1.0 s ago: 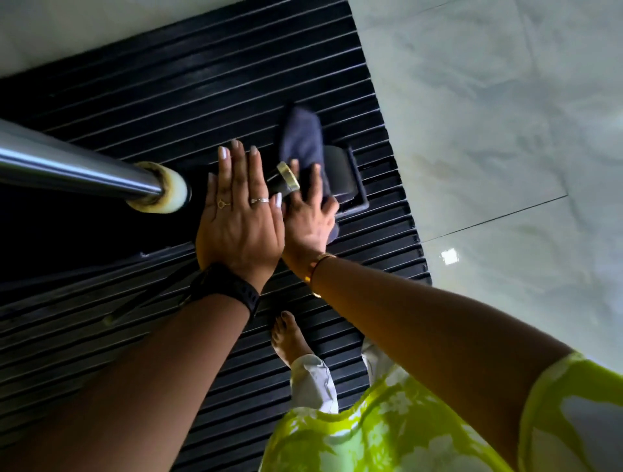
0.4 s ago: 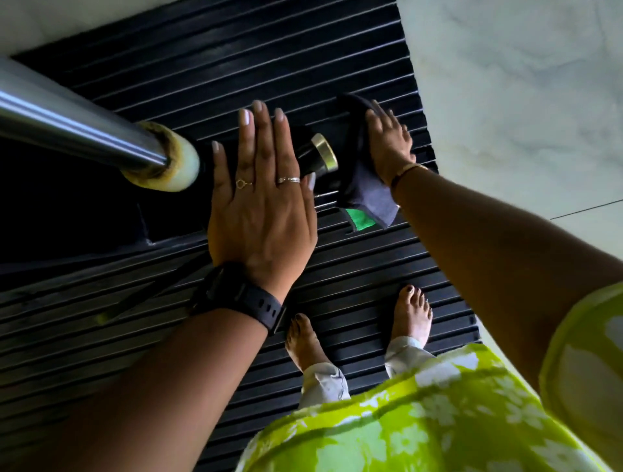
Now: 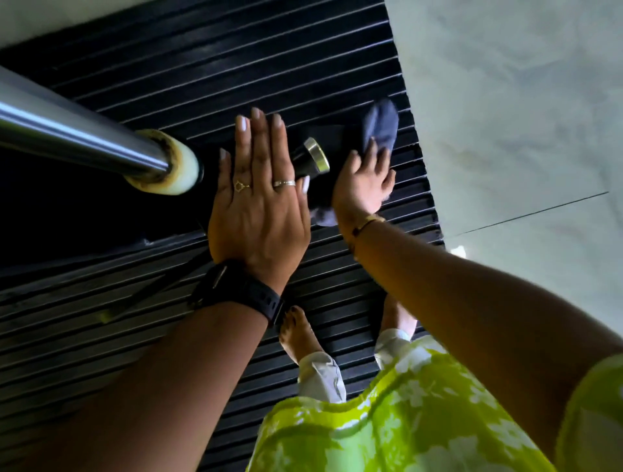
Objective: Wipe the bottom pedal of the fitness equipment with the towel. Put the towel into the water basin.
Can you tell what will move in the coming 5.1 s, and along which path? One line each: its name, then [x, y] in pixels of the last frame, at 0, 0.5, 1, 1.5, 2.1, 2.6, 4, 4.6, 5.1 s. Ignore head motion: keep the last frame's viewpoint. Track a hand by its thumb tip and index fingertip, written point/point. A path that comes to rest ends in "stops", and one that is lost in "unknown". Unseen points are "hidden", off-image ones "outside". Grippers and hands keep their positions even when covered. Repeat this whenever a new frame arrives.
dark grey towel: [368, 151] [360, 179] [363, 177] [333, 193] hidden hidden hidden hidden hidden
left hand: [298, 172]/[268, 114] [298, 172]/[271, 114] [313, 177]/[273, 114] [314, 175]/[285, 114] unknown
right hand: [354, 153]/[372, 139] [271, 149]/[274, 104] [370, 140]/[381, 132] [334, 192]/[319, 175] unknown

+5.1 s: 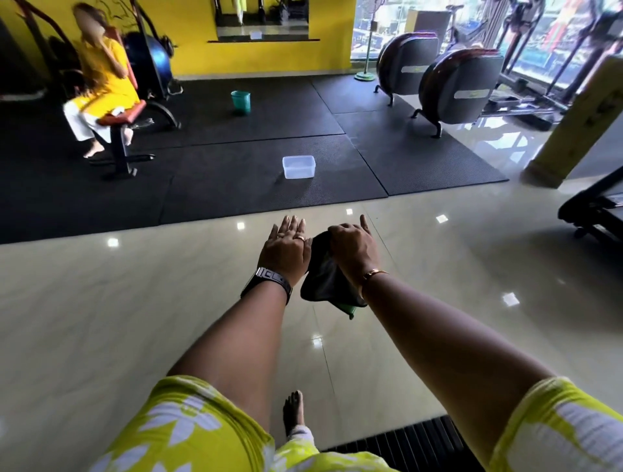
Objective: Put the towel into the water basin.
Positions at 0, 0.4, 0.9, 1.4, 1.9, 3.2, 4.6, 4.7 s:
dark grey towel: [326, 272] [313, 214] [306, 179] [310, 128] [301, 111] [280, 79] [282, 87] [283, 90]
left hand: [307, 237]/[298, 220] [298, 181]/[293, 173] [295, 145]/[291, 144] [302, 106]/[296, 106] [290, 93]/[286, 94] [271, 70]/[271, 67] [282, 79]/[286, 78] [282, 84]/[286, 84]
right hand: [336, 236]/[333, 237] [319, 188]/[318, 192] [310, 161]/[310, 163] [315, 113]/[315, 119] [306, 92]/[305, 97] [287, 71]/[287, 76] [288, 82]/[290, 86] [289, 87]/[290, 90]

